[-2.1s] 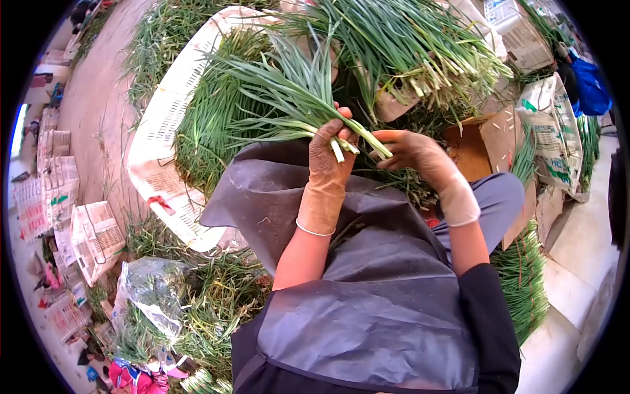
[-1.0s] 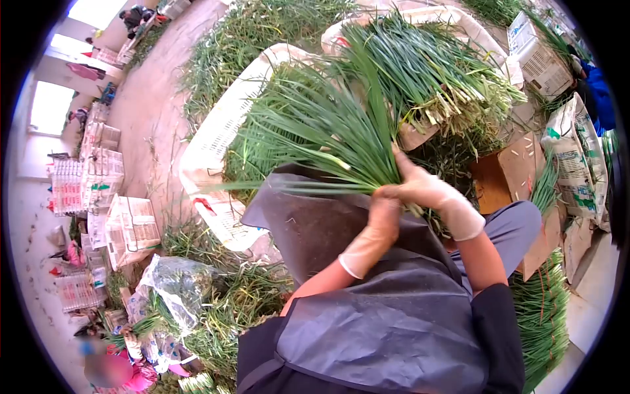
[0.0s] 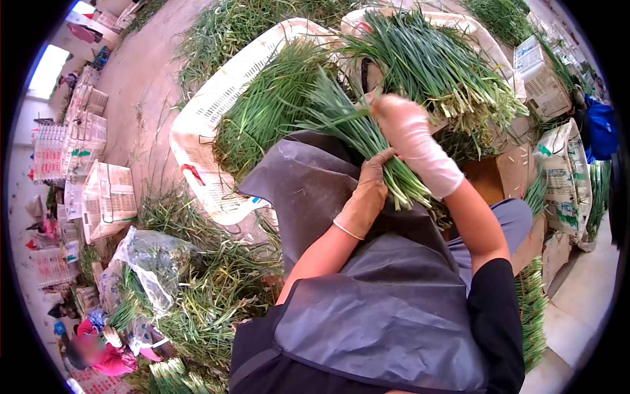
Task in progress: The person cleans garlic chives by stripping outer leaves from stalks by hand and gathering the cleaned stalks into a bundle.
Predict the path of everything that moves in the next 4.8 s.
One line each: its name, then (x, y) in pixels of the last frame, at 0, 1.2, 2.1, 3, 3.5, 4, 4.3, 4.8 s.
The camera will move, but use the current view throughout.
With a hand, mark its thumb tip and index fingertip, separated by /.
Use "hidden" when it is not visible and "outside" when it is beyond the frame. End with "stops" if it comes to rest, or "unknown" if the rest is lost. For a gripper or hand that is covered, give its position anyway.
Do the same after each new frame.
bundle of garlic chives: (359, 133) (534, 115) (539, 125) (542, 153) (504, 98) (534, 119) (549, 154) (531, 134)
left hand: (390, 150)/(393, 149) (539, 182)/(548, 167) (540, 95)/(571, 95) (553, 121)/(594, 132) (493, 73)/(538, 67) (540, 100)/(576, 99) (554, 116)/(588, 124) (542, 110)/(575, 113)
right hand: (379, 115)/(382, 110) (547, 181)/(570, 179) (589, 225)/(593, 213) (568, 258)/(583, 250) (544, 267)/(548, 260) (572, 270)/(581, 266) (576, 248)/(584, 242) (560, 237)/(566, 230)

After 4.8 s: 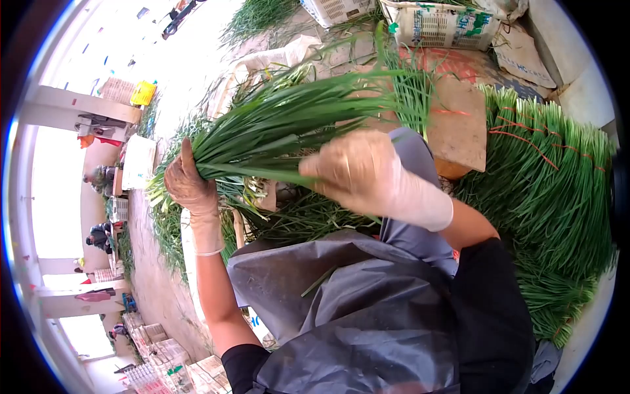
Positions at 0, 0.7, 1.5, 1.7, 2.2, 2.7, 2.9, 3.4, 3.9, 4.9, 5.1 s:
bundle of garlic chives: (268, 128) (383, 32) (398, 87) stops
bundle of garlic chives: hidden hidden hidden hidden (241, 242) (233, 249) (234, 240) (227, 257) (233, 248) (244, 237) (233, 242)
left hand: (208, 157)/(184, 137) (397, 25)/(384, 16) (254, 238)/(253, 235) (254, 243)/(252, 242) (250, 240)/(250, 240) (238, 247)/(239, 250) (240, 244)/(246, 243) (230, 249)/(236, 243) (244, 241)/(248, 238) (253, 234)/(255, 236) (242, 239)/(243, 242)
right hand: (318, 190)/(311, 176) (388, 73)/(416, 35) (254, 202)/(265, 191) (257, 219)/(267, 218) (259, 238)/(264, 242) (278, 233)/(275, 216) (250, 241)/(250, 237) (272, 230)/(274, 229) (256, 219)/(258, 213) (257, 234)/(262, 234) (299, 226)/(303, 220)

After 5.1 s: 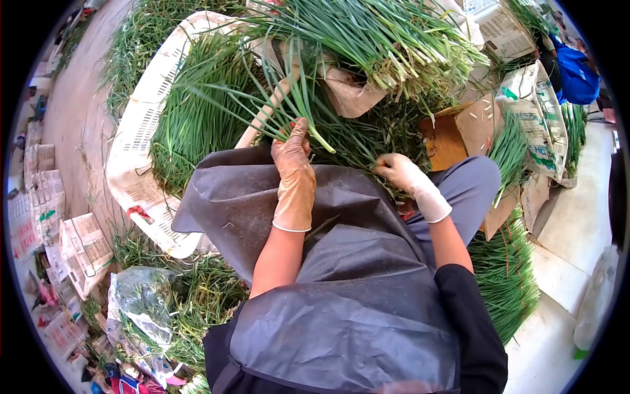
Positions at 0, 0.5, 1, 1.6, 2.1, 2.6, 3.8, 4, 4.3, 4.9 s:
bundle of garlic chives: (285, 110) (275, 119) (307, 106) (316, 112) (309, 107) (283, 108) (304, 111) (310, 114) (305, 114) (290, 113)
left hand: (308, 119)/(302, 123) (313, 128)/(301, 128) (321, 140)/(305, 134) (336, 124)/(332, 128) (326, 124)/(328, 125) (305, 118)/(306, 115) (327, 127)/(325, 132) (331, 128)/(338, 131) (328, 129)/(330, 134) (321, 123)/(324, 127)
right hand: (375, 162)/(379, 158) (380, 105)/(381, 107) (372, 54)/(376, 50) (354, 146)/(353, 137) (336, 136)/(337, 136) (369, 137)/(379, 130) (342, 139)/(337, 147) (349, 142)/(339, 148) (360, 131)/(352, 145) (368, 151)/(376, 150)

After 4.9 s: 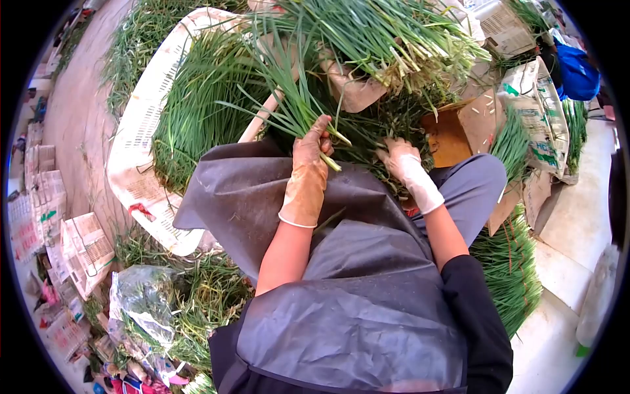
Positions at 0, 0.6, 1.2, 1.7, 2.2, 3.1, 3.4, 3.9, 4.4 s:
bundle of garlic chives: (293, 106) (298, 105) (287, 94) (297, 103) (302, 103) (311, 106) (311, 108) (315, 100) (271, 99)
left hand: (325, 117)/(327, 121) (331, 118)/(331, 123) (319, 116)/(319, 107) (331, 117)/(330, 116) (321, 112)/(323, 113) (343, 124)/(339, 125) (337, 123)/(332, 121) (342, 118)/(340, 115) (314, 107)/(308, 103)
right hand: (372, 145)/(380, 144) (359, 142)/(359, 140) (378, 79)/(379, 68) (366, 104)/(365, 105) (378, 137)/(375, 137) (351, 137)/(348, 127) (358, 132)/(353, 132) (349, 136)/(345, 147) (370, 137)/(369, 123)

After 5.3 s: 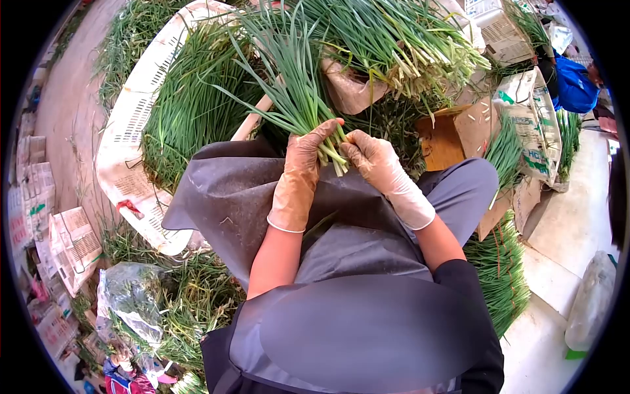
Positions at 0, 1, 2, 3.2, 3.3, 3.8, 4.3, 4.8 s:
bundle of garlic chives: (300, 103) (298, 107) (291, 106) (270, 97) (268, 97) (265, 103) (280, 101) (267, 96)
left hand: (332, 123)/(328, 116) (335, 131)/(327, 120) (326, 130)/(322, 120) (309, 116)/(308, 119) (306, 117)/(308, 121) (302, 117)/(302, 118) (311, 117)/(315, 115) (298, 113)/(299, 112)
right hand: (343, 147)/(349, 145) (341, 130)/(335, 134) (348, 139)/(343, 141) (369, 70)/(377, 64) (367, 62)/(372, 60) (384, 80)/(395, 72) (402, 77)/(401, 77) (390, 73)/(402, 77)

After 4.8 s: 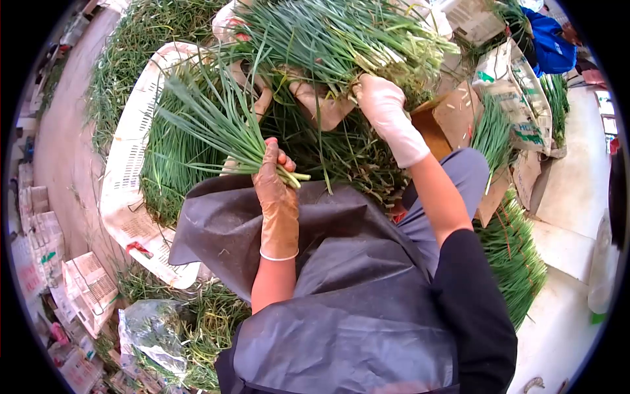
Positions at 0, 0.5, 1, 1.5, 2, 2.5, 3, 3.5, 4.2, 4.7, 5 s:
bundle of garlic chives: (239, 133) (263, 133) (251, 136) (249, 140) (260, 137) (238, 140) (255, 134) (281, 136) (278, 132) (261, 136) (285, 142)
left hand: (270, 143)/(272, 141) (302, 145)/(298, 146) (290, 145)/(286, 145) (288, 145)/(286, 141) (301, 148)/(300, 144) (277, 146)/(278, 147) (286, 142)/(290, 144) (316, 151)/(316, 148) (313, 151)/(306, 146) (302, 148)/(305, 143) (319, 158)/(320, 154)
right hand: (353, 84)/(367, 84) (333, 148)/(338, 152) (349, 152)/(351, 161) (334, 150)/(330, 154) (322, 144)/(324, 143) (347, 158)/(347, 156) (359, 71)/(362, 71) (326, 150)/(326, 148) (323, 152)/(327, 136) (352, 96)/(356, 97) (329, 169)/(330, 165)

